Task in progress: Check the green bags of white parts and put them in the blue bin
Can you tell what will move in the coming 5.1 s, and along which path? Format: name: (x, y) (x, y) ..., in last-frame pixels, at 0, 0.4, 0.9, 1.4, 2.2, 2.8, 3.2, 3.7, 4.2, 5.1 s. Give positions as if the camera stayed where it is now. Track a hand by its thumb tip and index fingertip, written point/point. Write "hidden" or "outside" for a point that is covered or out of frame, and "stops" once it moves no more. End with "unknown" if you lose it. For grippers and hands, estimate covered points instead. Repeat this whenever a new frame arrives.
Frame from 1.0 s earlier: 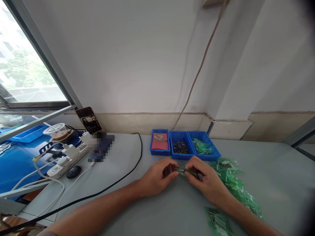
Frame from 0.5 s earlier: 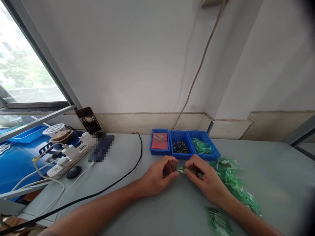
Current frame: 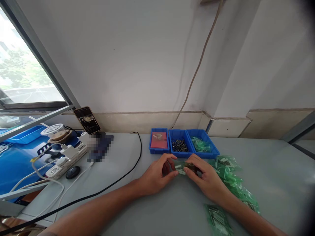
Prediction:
left hand: (177, 174)/(177, 161) (174, 167)/(172, 170) (171, 160)/(167, 168) (173, 163)/(173, 162) (178, 172)/(175, 170) (175, 166)/(172, 169) (173, 164)/(174, 163) (176, 172)/(178, 165) (176, 169)/(174, 170) (171, 161)/(171, 163)
right hand: (185, 166)/(189, 174) (183, 166)/(183, 167) (187, 164)/(185, 162) (187, 164)/(184, 167) (185, 166)/(185, 174) (184, 166)/(184, 167) (187, 162)/(189, 171) (189, 160)/(196, 174) (190, 160)/(196, 177) (183, 167)/(183, 169)

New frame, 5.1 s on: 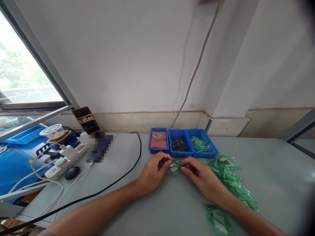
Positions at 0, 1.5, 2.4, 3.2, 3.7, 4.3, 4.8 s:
small green bag of white parts: (176, 167) (179, 161) (180, 166) (178, 165) (179, 164) (204, 146) (200, 144)
left hand: (171, 161)/(171, 163) (173, 167)/(174, 159) stops
right hand: (183, 167)/(182, 169) (187, 162)/(189, 166) (186, 162)/(189, 170) (184, 165)/(186, 166) (184, 165)/(183, 165) (210, 149)/(202, 146) (205, 152)/(199, 151)

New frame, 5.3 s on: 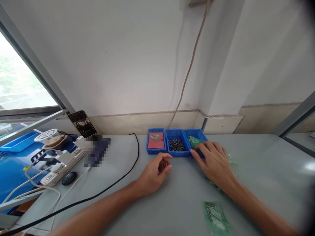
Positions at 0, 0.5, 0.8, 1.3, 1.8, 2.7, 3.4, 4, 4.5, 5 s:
flat green bag of white parts: (217, 218) (217, 218) (217, 218) (217, 218) (217, 218) (217, 218) (217, 218) (190, 200) (174, 183) (172, 182)
pile of green bags: (226, 179) (226, 179) (226, 179) (226, 179) (226, 179) (226, 179) (227, 179) (208, 187) (186, 178) (188, 177)
left hand: (171, 166)/(172, 159) (171, 167)/(173, 160) (171, 167)/(173, 161) (171, 167)/(173, 162) (170, 166)/(172, 161) (167, 163)/(171, 153) (194, 227)/(211, 213) (198, 224)/(191, 202) (178, 173)/(176, 168) (174, 168)/(175, 164)
right hand: (192, 151)/(197, 153) (192, 152)/(196, 154) (192, 153)/(195, 154) (192, 153)/(193, 154) (194, 152)/(192, 152) (191, 155)/(187, 149) (219, 187)/(213, 161) (206, 201)/(196, 180) (180, 174)/(178, 170) (182, 166)/(178, 161)

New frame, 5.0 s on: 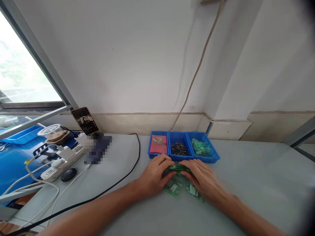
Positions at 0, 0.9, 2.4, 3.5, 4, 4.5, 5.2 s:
pile of green bags: (191, 186) (190, 196) stops
left hand: (175, 173)/(176, 168) (173, 169)/(171, 169) (172, 172)/(172, 172) (175, 174)/(170, 175) (176, 175)/(168, 177) (175, 175)/(166, 177) (174, 172)/(168, 174)
right hand: (183, 172)/(180, 166) (185, 170)/(187, 171) (186, 173)/(182, 173) stops

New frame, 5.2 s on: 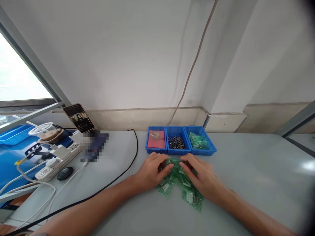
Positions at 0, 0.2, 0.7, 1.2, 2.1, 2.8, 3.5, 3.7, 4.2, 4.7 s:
left hand: (172, 165)/(166, 168) (171, 165)/(167, 168) (172, 165)/(167, 171) (170, 164)/(169, 164) (171, 168)/(171, 172) (171, 165)/(170, 165) (170, 164)/(171, 160) stops
right hand: (182, 163)/(180, 165) (181, 163)/(180, 166) (180, 163)/(180, 167) (184, 160)/(183, 156) (181, 168)/(187, 177) (181, 165)/(179, 167) (182, 164)/(185, 171) (184, 163)/(187, 171) (185, 162)/(193, 174) (184, 163)/(191, 174)

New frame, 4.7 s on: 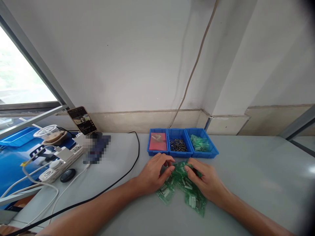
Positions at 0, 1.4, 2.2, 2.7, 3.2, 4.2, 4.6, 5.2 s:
right hand: (186, 166)/(193, 177) (182, 171)/(181, 172) (181, 169)/(182, 172) (181, 168)/(184, 175) (180, 170)/(182, 171) (183, 168)/(186, 175) (183, 168)/(182, 173) (183, 169)/(187, 175)

